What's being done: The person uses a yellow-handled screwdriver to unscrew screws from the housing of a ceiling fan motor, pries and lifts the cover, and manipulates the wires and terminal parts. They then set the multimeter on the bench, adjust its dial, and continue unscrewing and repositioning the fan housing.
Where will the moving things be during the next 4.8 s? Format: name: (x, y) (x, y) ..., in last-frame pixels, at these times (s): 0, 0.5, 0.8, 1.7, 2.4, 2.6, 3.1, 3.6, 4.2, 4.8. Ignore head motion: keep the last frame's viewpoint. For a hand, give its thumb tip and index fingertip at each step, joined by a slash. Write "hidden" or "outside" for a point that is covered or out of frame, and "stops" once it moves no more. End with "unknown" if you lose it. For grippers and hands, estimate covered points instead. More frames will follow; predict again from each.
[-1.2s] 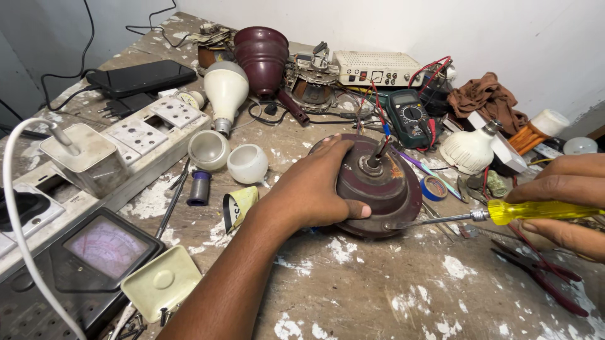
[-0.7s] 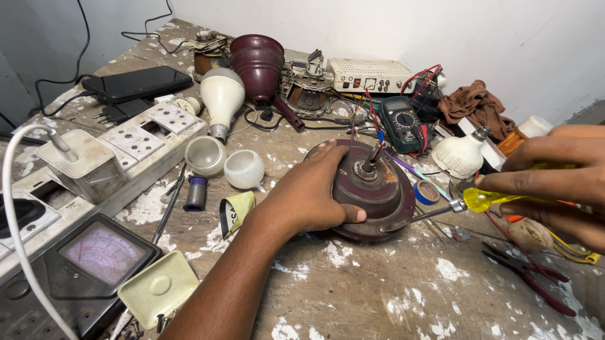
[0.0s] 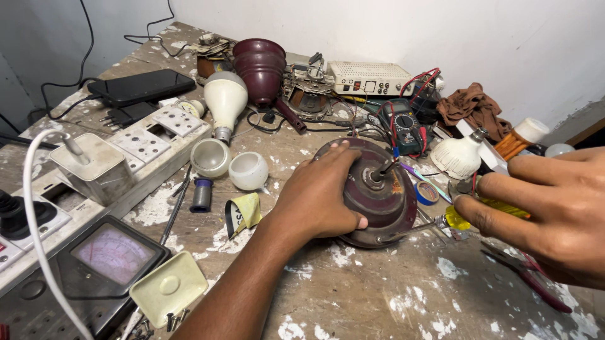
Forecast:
yellow-handled screwdriver: (457, 218) (455, 217) (457, 215) (457, 224) (459, 226) (459, 225) (461, 229) (459, 230) (456, 226) (453, 222)
round maroon ceiling fan motor housing: (370, 194) (369, 196) (366, 195) (364, 197) (361, 196) (361, 197) (359, 199) (360, 199) (354, 198) (360, 199)
left hand: (361, 226)/(353, 153) (361, 227)/(357, 153) (358, 226)/(353, 151) (351, 230)/(359, 156) (350, 223)/(356, 158) (347, 225)/(353, 161) (345, 229)/(356, 163) (348, 228)/(357, 162) (341, 229)/(353, 160) (347, 228)/(355, 161)
right hand: (531, 230)/(455, 196) (480, 225)/(467, 204) (486, 237)/(464, 200) (489, 242)/(481, 216) (495, 244)/(462, 208) (517, 244)/(467, 206) (528, 246)/(486, 216) (519, 239)/(493, 218) (487, 247)/(496, 235) (496, 219)/(468, 203)

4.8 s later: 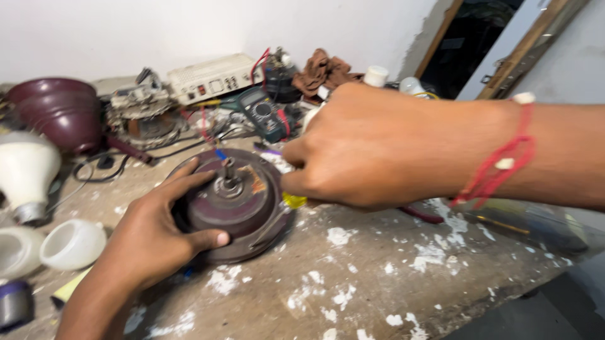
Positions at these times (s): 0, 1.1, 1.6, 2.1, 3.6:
yellow-handled screwdriver: (293, 199) (294, 202) (301, 215) (322, 199) (314, 234)
left hand: (226, 241)/(210, 170) (231, 247)/(217, 167) (229, 251)/(223, 167) (229, 239)/(209, 158) (211, 230)/(199, 173)
right hand: (325, 181)/(301, 175) (347, 195)/(323, 171) (351, 216)/(341, 191) (337, 212)/(331, 190) (325, 244)/(315, 229)

